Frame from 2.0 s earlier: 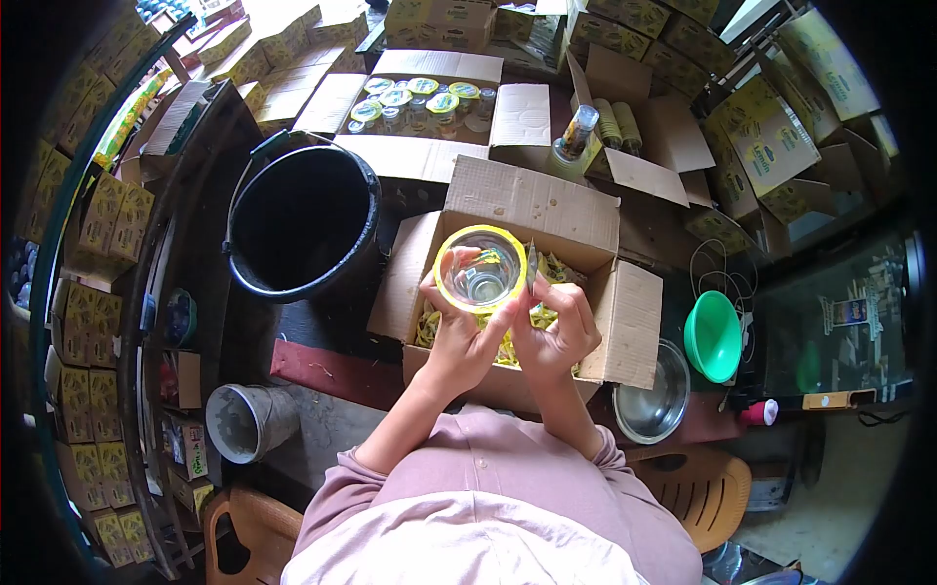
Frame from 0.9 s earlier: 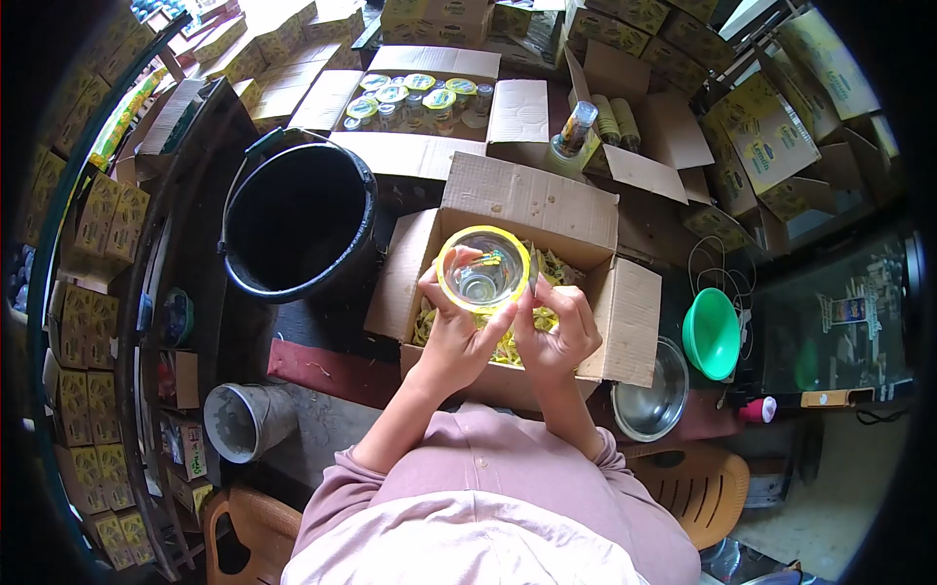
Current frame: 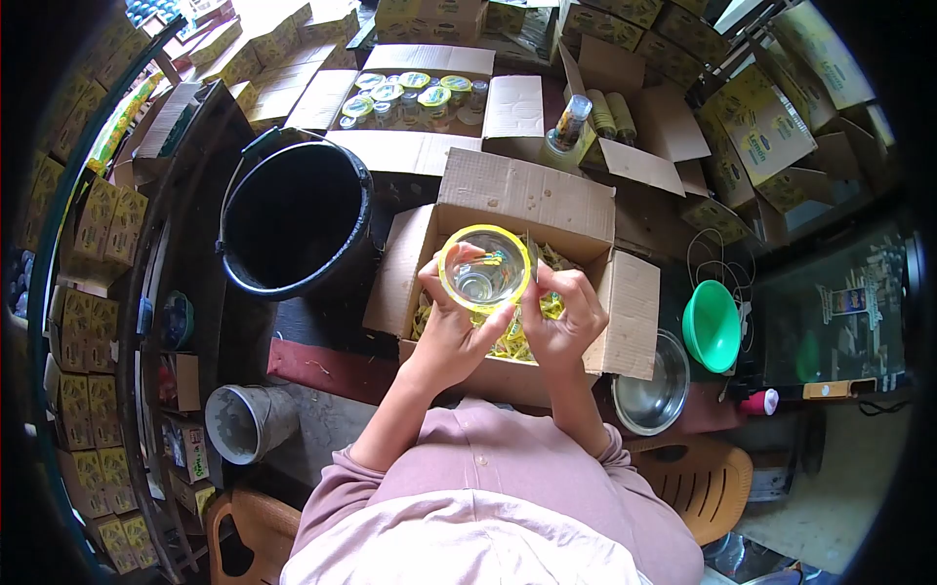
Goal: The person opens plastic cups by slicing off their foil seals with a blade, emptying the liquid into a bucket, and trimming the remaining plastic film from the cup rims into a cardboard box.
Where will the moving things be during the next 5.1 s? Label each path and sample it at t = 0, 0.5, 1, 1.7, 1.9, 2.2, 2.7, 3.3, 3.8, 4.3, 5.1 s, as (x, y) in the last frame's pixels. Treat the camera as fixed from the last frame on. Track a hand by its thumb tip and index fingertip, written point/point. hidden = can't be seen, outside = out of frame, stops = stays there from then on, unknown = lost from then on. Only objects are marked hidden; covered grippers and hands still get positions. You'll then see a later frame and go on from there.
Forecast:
clear plastic cup with yellow rim: (485, 271) (493, 279) (482, 271) (485, 276) (493, 282) (498, 288) (487, 285) (487, 293) (480, 286) (484, 293) (496, 306)
small metal blade: (533, 260) (539, 261) (534, 276) (537, 273) (545, 263) (544, 263) (539, 281) (538, 275) (532, 288) (533, 282) (541, 276)
left hand: (510, 310)/(459, 254) (512, 323)/(474, 256) (507, 310)/(459, 249) (509, 315)/(463, 260) (514, 324)/(470, 259) (511, 330)/(475, 259) (521, 323)/(480, 252) (510, 329)/(481, 259) (505, 317)/(472, 255) (507, 328)/(475, 264) (509, 346)/(492, 265)
right hand: (529, 278)/(536, 269) (535, 276)/(544, 264) (525, 297)/(538, 295) (528, 294)/(540, 290) (534, 287)/(546, 282) (537, 285)/(548, 281) (533, 292)/(544, 291) (532, 293)/(543, 286) (524, 307)/(536, 303) (529, 300)/(539, 294) (537, 301)/(547, 293)

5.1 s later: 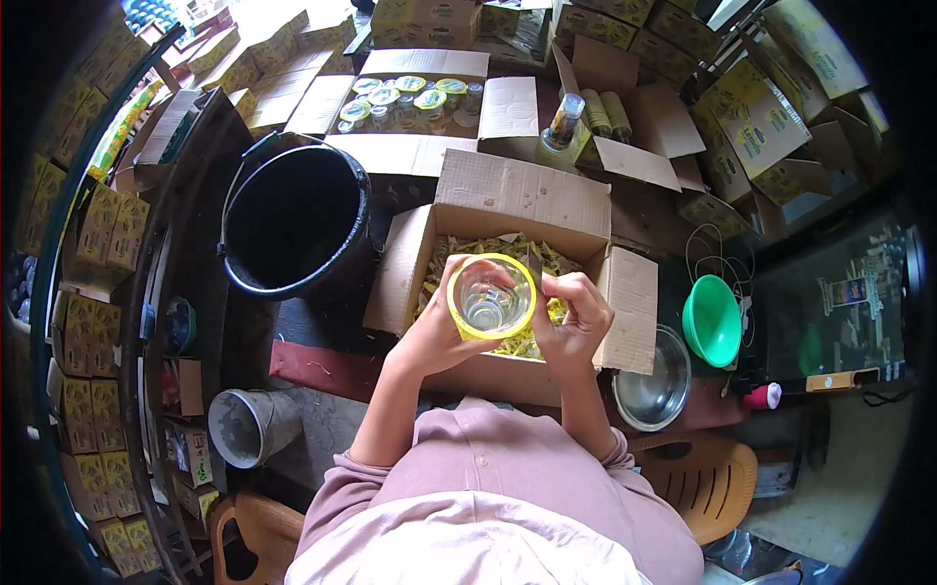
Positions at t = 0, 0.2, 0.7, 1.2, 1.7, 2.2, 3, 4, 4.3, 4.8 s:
clear plastic cup with yellow rim: (490, 298) (488, 297) (485, 284) (477, 266) (473, 265) (473, 261) (476, 263) (480, 269) (483, 275) (491, 281)
small metal blade: (534, 268) (529, 265) (529, 279) (523, 260) (516, 244) (516, 259) (519, 251) (523, 252) (523, 251) (533, 255)
left hand: (505, 339)/(486, 257) (503, 341)/(492, 261) (511, 310)/(478, 258) (504, 296)/(467, 236) (499, 294)/(470, 236) (498, 292)/(466, 233) (498, 291)/(474, 237) (498, 296)/(479, 242) (504, 304)/(485, 250) (510, 310)/(488, 251)
right hand: (531, 293)/(540, 284) (529, 288)/(536, 279) (526, 294)/(534, 283) (522, 274)/(529, 265) (517, 263)/(522, 253) (512, 274)/(523, 268) (514, 267)/(525, 260) (520, 274)/(529, 270) (522, 271)/(531, 262) (531, 275)/(540, 268)

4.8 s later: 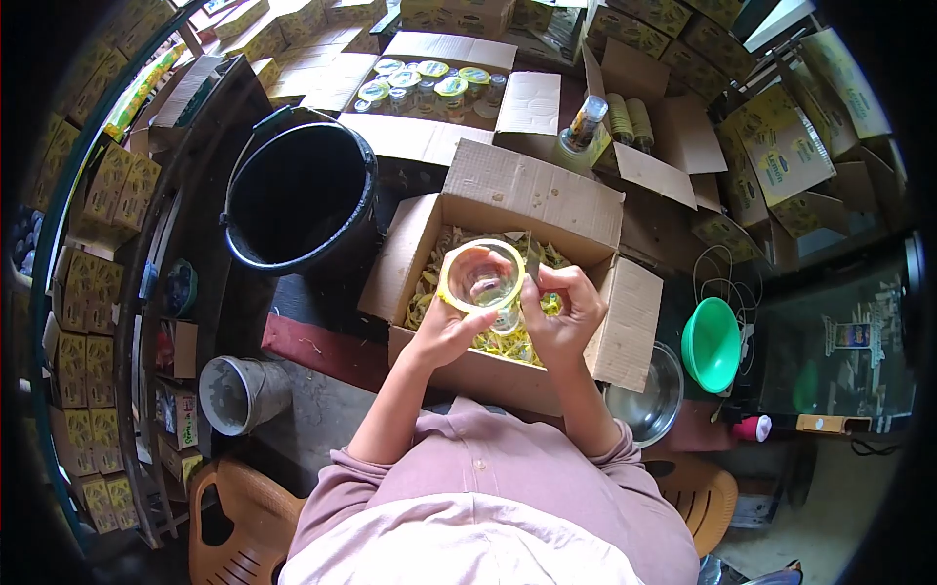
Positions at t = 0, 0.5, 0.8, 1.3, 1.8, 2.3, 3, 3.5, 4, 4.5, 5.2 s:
clear plastic cup with yellow rim: (485, 282) (486, 281) (485, 280) (470, 273) (473, 264) (472, 267) (473, 270) (473, 270) (480, 275) (478, 276) (483, 269)
small metal blade: (531, 260) (530, 271) (531, 260) (525, 257) (509, 257) (514, 255) (515, 254) (522, 251) (522, 254) (522, 257) (527, 245)
left hand: (500, 315)/(485, 251) (514, 308)/(489, 254) (508, 312)/(488, 253) (493, 302)/(475, 243) (488, 287)/(469, 230) (498, 293)/(467, 233) (494, 297)/(469, 240) (499, 299)/(473, 242) (501, 304)/(481, 242) (498, 307)/(483, 246) (504, 295)/(489, 240)
right hand: (526, 280)/(536, 275) (525, 291)/(536, 288) (526, 284)/(536, 279) (521, 279)/(529, 274) (507, 275)/(517, 269) (509, 277)/(518, 272) (514, 271)/(520, 263) (518, 273)/(527, 265) (519, 275)/(526, 268) (521, 278)/(527, 271) (523, 267)/(530, 259)

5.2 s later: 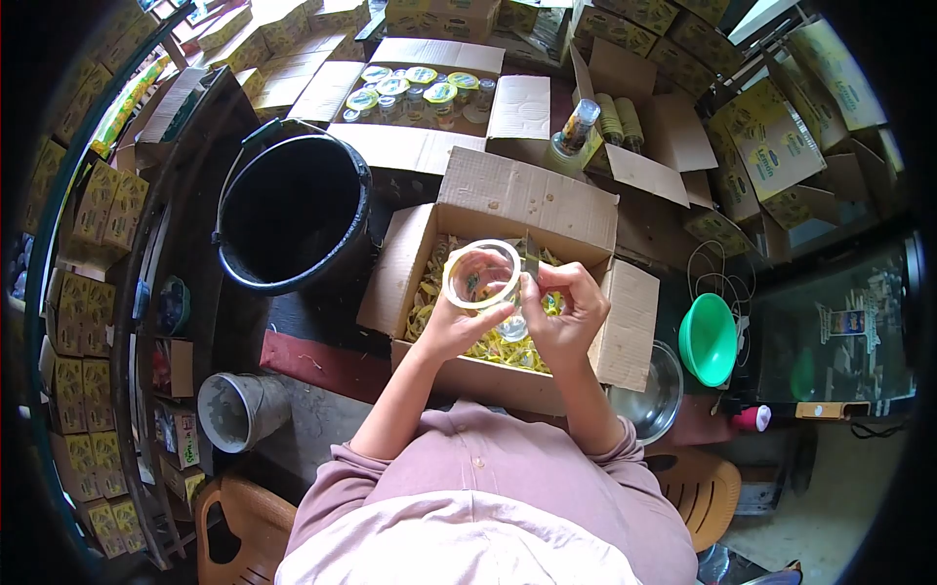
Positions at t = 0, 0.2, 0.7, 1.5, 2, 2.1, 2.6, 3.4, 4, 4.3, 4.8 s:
left hand: (510, 309)/(493, 254) (497, 296)/(487, 257) (508, 304)/(484, 253) (503, 304)/(490, 250) (504, 304)/(481, 252) (503, 304)/(481, 252) (500, 305)/(481, 253) (506, 310)/(484, 253) (504, 305)/(485, 255) (510, 309)/(492, 257) (509, 325)/(504, 271)

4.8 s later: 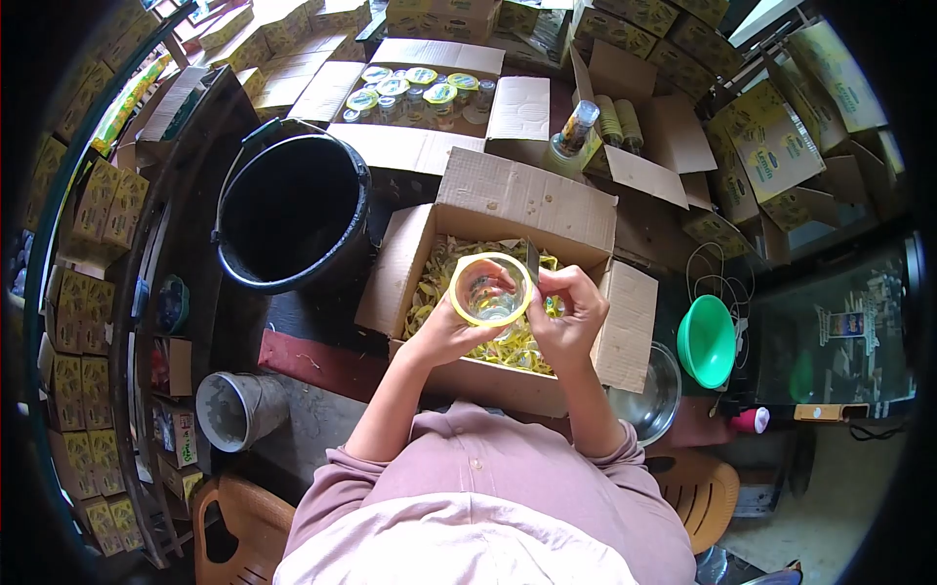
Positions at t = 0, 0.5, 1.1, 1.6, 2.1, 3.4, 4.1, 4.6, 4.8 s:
left hand: (506, 325)/(501, 271) (508, 334)/(505, 272) (501, 306)/(489, 261) (509, 314)/(498, 264) (503, 301)/(487, 246) (514, 323)/(499, 260) (516, 333)/(506, 268) (516, 314)/(498, 257) (521, 311)/(499, 254)

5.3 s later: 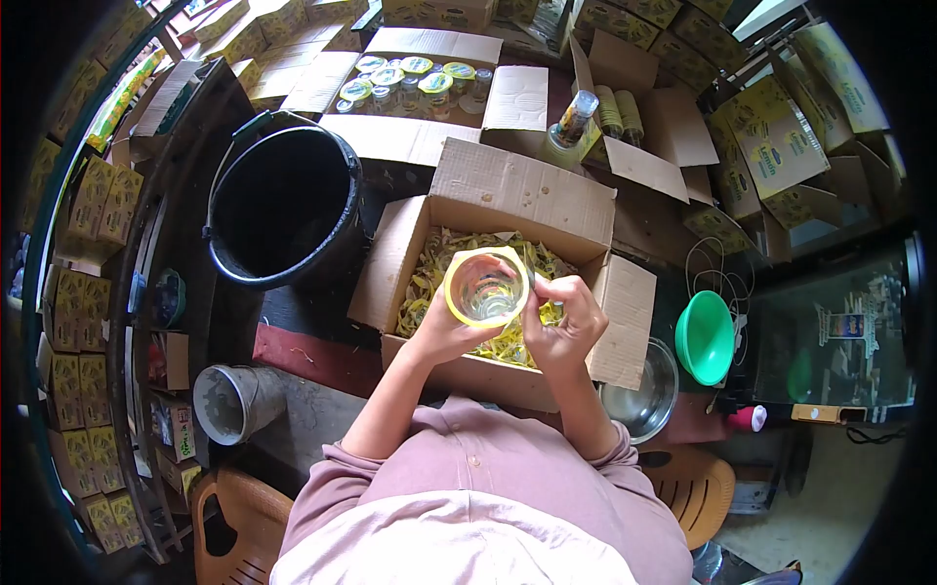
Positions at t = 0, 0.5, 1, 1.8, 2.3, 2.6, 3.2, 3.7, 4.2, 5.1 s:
clear plastic cup with yellow rim: (488, 291) (489, 297) (490, 299) (484, 294) (481, 310) (481, 312) (483, 307) (475, 302) (476, 302) (483, 308)
small metal blade: (529, 268) (532, 273) (529, 263) (524, 276) (528, 289) (521, 301) (523, 282) (521, 295) (518, 280) (528, 277)
left hand: (507, 322)/(496, 260) (508, 331)/(500, 267) (496, 329)/(494, 262) (504, 319)/(480, 262) (499, 339)/(481, 277) (499, 340)/(480, 278) (501, 344)/(489, 280) (506, 332)/(468, 266) (503, 333)/(473, 266) (500, 345)/(490, 269)
right hand: (530, 288)/(536, 282) (533, 292)/(538, 289) (525, 284)/(534, 278) (520, 299)/(530, 295) (521, 313)/(533, 309) (518, 321)/(526, 316) (523, 299)/(530, 293) (521, 313)/(530, 310) (519, 298)/(524, 296) (527, 296)/(535, 292)

